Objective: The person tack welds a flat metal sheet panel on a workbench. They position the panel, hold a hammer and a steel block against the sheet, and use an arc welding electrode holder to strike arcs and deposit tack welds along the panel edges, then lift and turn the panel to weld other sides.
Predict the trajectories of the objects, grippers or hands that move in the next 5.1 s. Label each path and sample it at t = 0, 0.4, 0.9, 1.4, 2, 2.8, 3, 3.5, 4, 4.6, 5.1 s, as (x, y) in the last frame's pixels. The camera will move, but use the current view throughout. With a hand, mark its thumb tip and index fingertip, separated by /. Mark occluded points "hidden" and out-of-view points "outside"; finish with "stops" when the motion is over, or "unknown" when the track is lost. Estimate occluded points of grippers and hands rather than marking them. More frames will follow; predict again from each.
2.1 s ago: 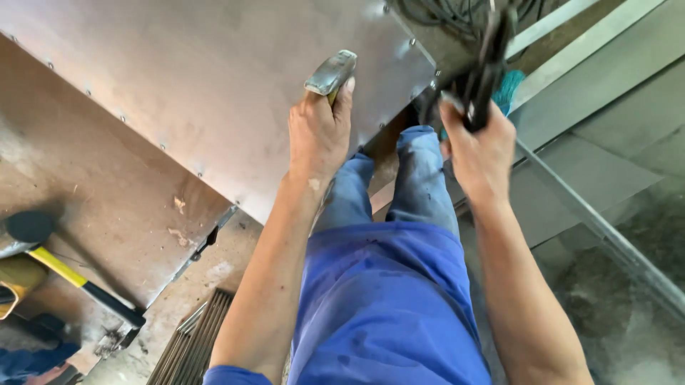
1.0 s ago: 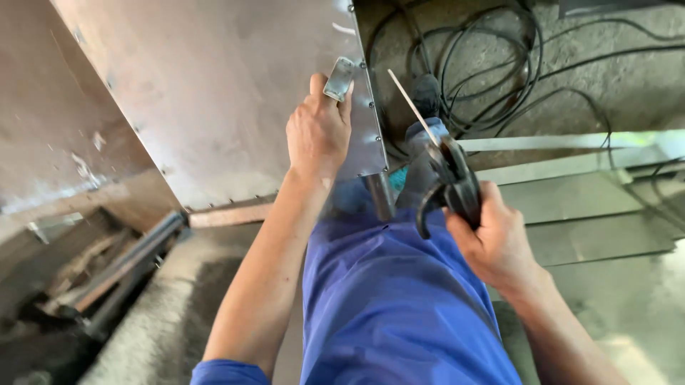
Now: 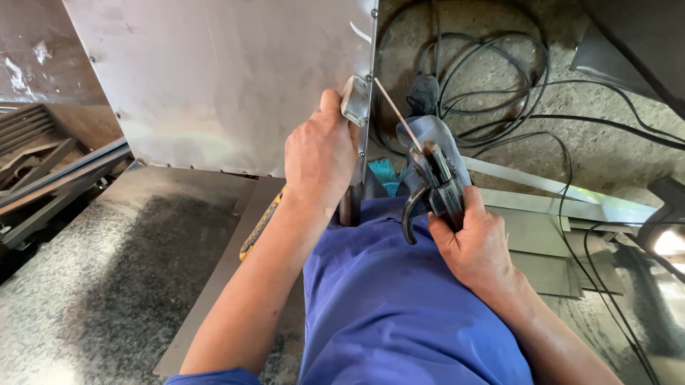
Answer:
small hammer with worn yellow handle: (352, 109) (356, 105) (359, 109) (358, 109) (359, 109) (361, 110) (361, 104) (359, 112) (355, 105) (367, 93) outside
black welding electrode holder with rod: (442, 190) (438, 186) (441, 193) (436, 186) (445, 189) (438, 184) (444, 187) (455, 185) (460, 184) (465, 180) (480, 147)
left hand: (353, 114)/(335, 112) (357, 112)/(338, 110) (359, 114)/(340, 112) (360, 112)/(344, 103) (358, 110)/(340, 111) (359, 109)/(341, 106) (361, 110)/(340, 106) (356, 118)/(338, 113) (358, 109)/(336, 110) (365, 98)/(345, 90) outside
right hand: (432, 212)/(454, 202) (431, 207)/(450, 189) (434, 210)/(451, 198) (432, 211)/(451, 198) (437, 212)/(458, 199) (430, 206)/(446, 192) (433, 209)/(452, 196) (443, 206)/(463, 198) (448, 206)/(467, 201) (452, 198)/(468, 191) (459, 172)/(474, 162)

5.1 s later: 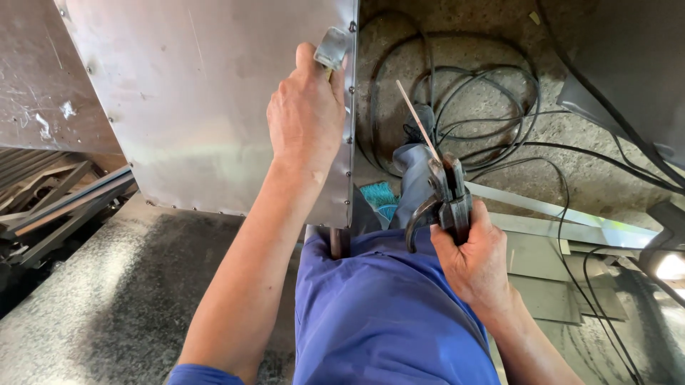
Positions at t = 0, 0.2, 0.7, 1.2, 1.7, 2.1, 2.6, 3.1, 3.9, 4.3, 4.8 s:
small hammer with worn yellow handle: (330, 56) (337, 54) outside outside outside outside outside outside outside outside outside
black welding electrode holder with rod: (453, 201) (448, 193) (450, 191) (450, 135) (439, 96) (433, 92) (432, 97) stops
left hand: (339, 63)/(315, 70) (341, 68)/(319, 71) outside outside/(323, 3) outside/(326, 6) outside/(327, 6) outside/(327, 8) outside/(328, 4) outside outside/(328, 2) outside/(326, 13)
right hand: (436, 224)/(449, 214) (434, 216)/(450, 212) (438, 215)/(449, 212) (433, 164)/(453, 160) (421, 128)/(444, 131) (418, 122)/(440, 123) (418, 126)/(439, 123) (416, 125)/(438, 119) (416, 123)/(436, 113) (417, 128)/(432, 117) (415, 124)/(436, 123)

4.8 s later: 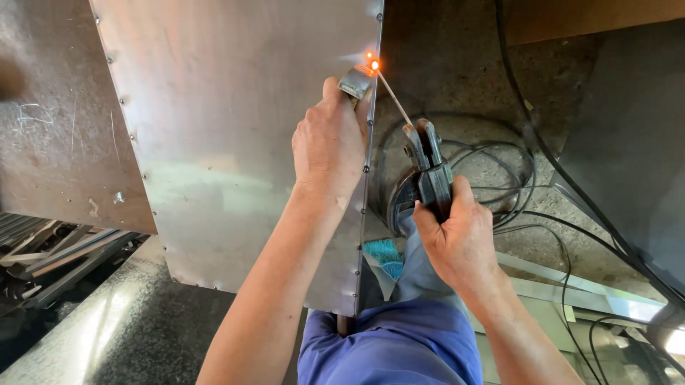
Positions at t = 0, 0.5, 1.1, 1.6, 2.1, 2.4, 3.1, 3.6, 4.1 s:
small hammer with worn yellow handle: (355, 87) (357, 79) (359, 70) (363, 86) (361, 92) (359, 92) (289, 103) (162, 296) outside
black welding electrode holder with rod: (432, 179) (431, 175) (441, 180) (448, 188) (450, 194) (451, 199) (476, 226) (492, 321) (470, 362)
left hand: (364, 94)/(342, 106) (366, 94)/(351, 89) (368, 92)/(343, 103) (364, 89)/(342, 96) (363, 90)/(341, 96) (363, 88)/(341, 95) (351, 56)/(341, 58) (307, 188)/(309, 183) (206, 288)/(198, 271)
right hand: (420, 202)/(440, 202) (419, 199)/(433, 194) (427, 203)/(443, 202) (431, 210)/(446, 209) (432, 215)/(448, 218) (434, 220)/(446, 218) (451, 249)/(458, 242) (469, 319)/(475, 333) (457, 346)/(458, 349)

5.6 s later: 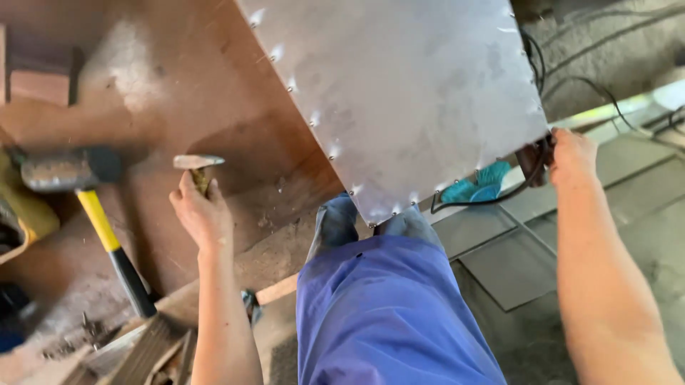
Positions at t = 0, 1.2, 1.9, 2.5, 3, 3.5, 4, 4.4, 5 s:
small hammer with worn yellow handle: (200, 179) (194, 248) (194, 248) (194, 248) (194, 248) (194, 248) (194, 248) (194, 248) hidden
tack-welded sheet metal panel: (401, 75) (412, 94) outside outside (281, 25) outside outside outside hidden
left hand: (212, 187)/(187, 173) (275, 192)/(306, 181) (308, 80)/(336, 77) (310, 109)/(320, 100) (202, 152)/(219, 139) (265, 109)/(284, 111) (278, 79)/(324, 53) (100, 30)/outside unknown
right hand: (559, 133)/(556, 134) (533, 203)/(517, 183) outside (611, 122)/(637, 86) (445, 173)/(415, 157) (525, 146)/(566, 106) unknown

